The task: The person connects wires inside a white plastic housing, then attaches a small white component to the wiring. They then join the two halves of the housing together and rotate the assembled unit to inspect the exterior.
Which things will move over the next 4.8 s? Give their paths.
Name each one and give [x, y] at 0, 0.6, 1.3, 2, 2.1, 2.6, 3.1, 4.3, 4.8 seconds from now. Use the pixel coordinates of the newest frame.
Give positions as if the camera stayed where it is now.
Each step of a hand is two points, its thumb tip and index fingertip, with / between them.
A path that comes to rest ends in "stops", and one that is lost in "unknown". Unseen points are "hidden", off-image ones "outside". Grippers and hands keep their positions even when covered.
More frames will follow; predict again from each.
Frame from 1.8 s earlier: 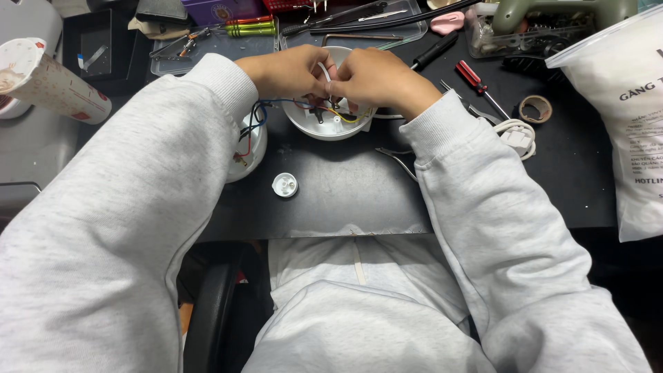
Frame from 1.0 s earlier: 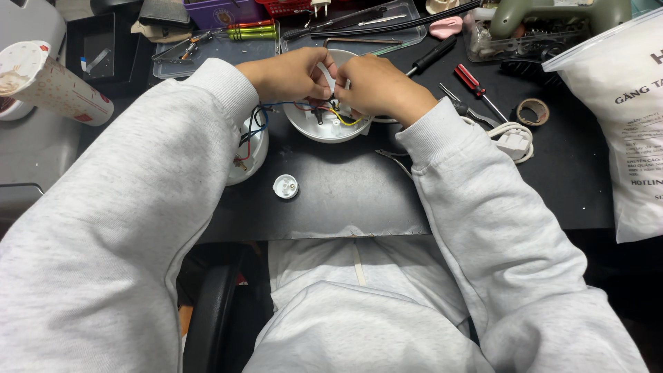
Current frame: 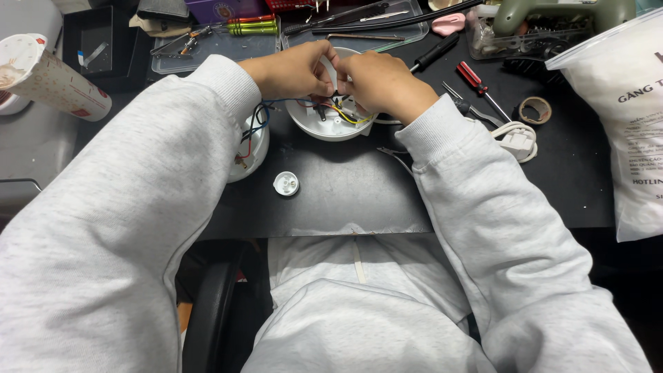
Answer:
left hand: [332, 93]/[338, 71] [334, 95]/[339, 73] [328, 105]/[337, 78] [331, 107]/[337, 75] [329, 106]/[337, 76] [327, 103]/[339, 74] [317, 99]/[335, 77] [325, 109]/[331, 73] [309, 78]/[328, 68]
right hand: [345, 89]/[344, 91] [341, 100]/[343, 97] [345, 98]/[343, 98] [344, 99]/[344, 97] [345, 97]/[343, 97] [341, 99]/[342, 97] [345, 97]/[340, 97] [330, 103]/[340, 109] [330, 102]/[338, 109]

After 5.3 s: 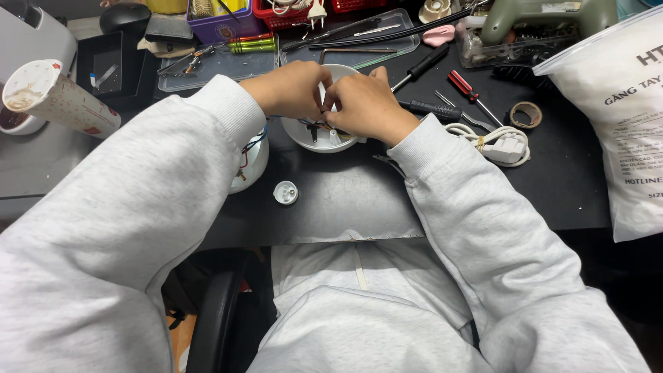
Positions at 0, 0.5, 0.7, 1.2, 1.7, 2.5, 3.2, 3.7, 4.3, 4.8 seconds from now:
left hand: [319, 118]/[328, 101] [310, 117]/[326, 94] [308, 117]/[325, 95] [311, 115]/[323, 95] [311, 114]/[323, 92] [319, 111]/[333, 93] [320, 124]/[327, 119] [315, 119]/[318, 121] stops
right hand: [328, 113]/[330, 116] [323, 113]/[331, 120] [327, 111]/[329, 117] [327, 106]/[330, 115] [329, 112]/[333, 113] [326, 116]/[339, 124] [334, 115]/[333, 127] [325, 126]/[337, 126] [331, 116]/[347, 130] [335, 124]/[335, 125]

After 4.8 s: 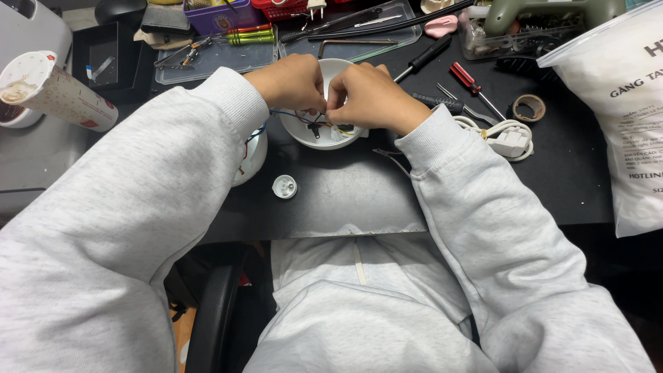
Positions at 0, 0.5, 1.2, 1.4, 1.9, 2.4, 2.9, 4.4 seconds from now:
left hand: [316, 106]/[315, 115] [321, 114]/[325, 97] [318, 115]/[331, 93] [314, 116]/[330, 94] [319, 114]/[329, 91] [318, 115]/[325, 93] [319, 115]/[329, 96] [312, 104]/[325, 104]
right hand: [334, 117]/[334, 118] [330, 107]/[328, 103] [335, 105]/[333, 108] [338, 105]/[334, 109] [333, 101]/[334, 107] [332, 101]/[337, 106] [339, 103]/[336, 98] [327, 109]/[330, 115]

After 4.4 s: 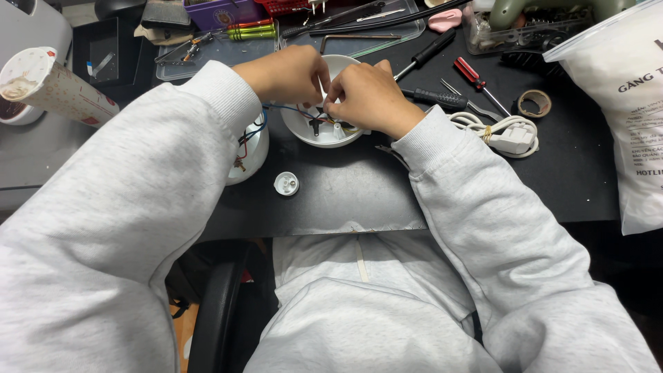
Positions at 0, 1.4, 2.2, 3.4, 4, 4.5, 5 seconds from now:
left hand: [313, 101]/[327, 101] [310, 105]/[312, 110] [312, 110]/[309, 112] [316, 116]/[317, 107] [327, 117]/[321, 110] [322, 109]/[320, 109] [321, 107]/[320, 109]
right hand: [329, 106]/[331, 111] [327, 102]/[327, 109] [328, 119]/[329, 109] [335, 112]/[329, 110] [327, 120]/[329, 111] [337, 103]/[335, 108] [335, 100]/[337, 107]

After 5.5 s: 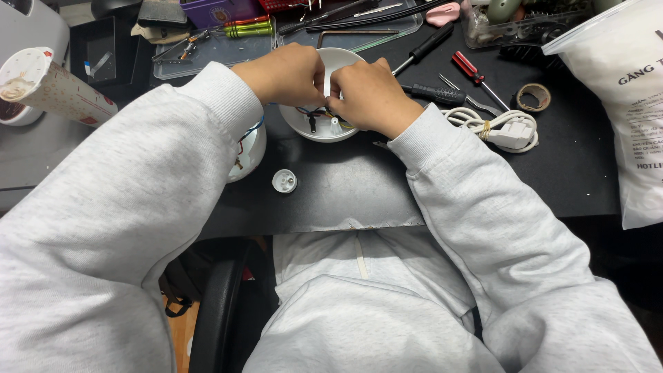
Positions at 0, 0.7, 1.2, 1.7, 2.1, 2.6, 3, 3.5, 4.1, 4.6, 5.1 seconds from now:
left hand: [322, 102]/[315, 100] [316, 99]/[315, 102] [319, 105]/[315, 106] [315, 104]/[322, 91] [318, 105]/[314, 103] [309, 101]/[309, 106] [308, 99]/[305, 102] [312, 104]/[307, 106] [317, 109]/[310, 110] [315, 108]/[321, 103] [314, 100]/[318, 105]
right hand: [331, 98]/[339, 100] [333, 99]/[333, 108] [324, 104]/[333, 109] [322, 100]/[328, 106] [316, 104]/[326, 106] [326, 102]/[325, 108] [326, 110]/[325, 98] [326, 111]/[321, 104] [328, 105]/[334, 90] stops

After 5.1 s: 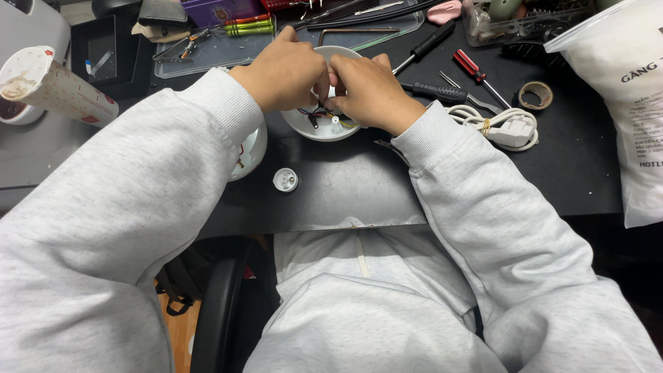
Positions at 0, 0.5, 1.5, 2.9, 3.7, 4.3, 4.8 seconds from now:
left hand: [314, 98]/[318, 104] [314, 102]/[313, 105] [321, 103]/[314, 108] [322, 109]/[323, 87] [332, 108]/[328, 81] [314, 110]/[324, 79] [314, 111]/[322, 81]

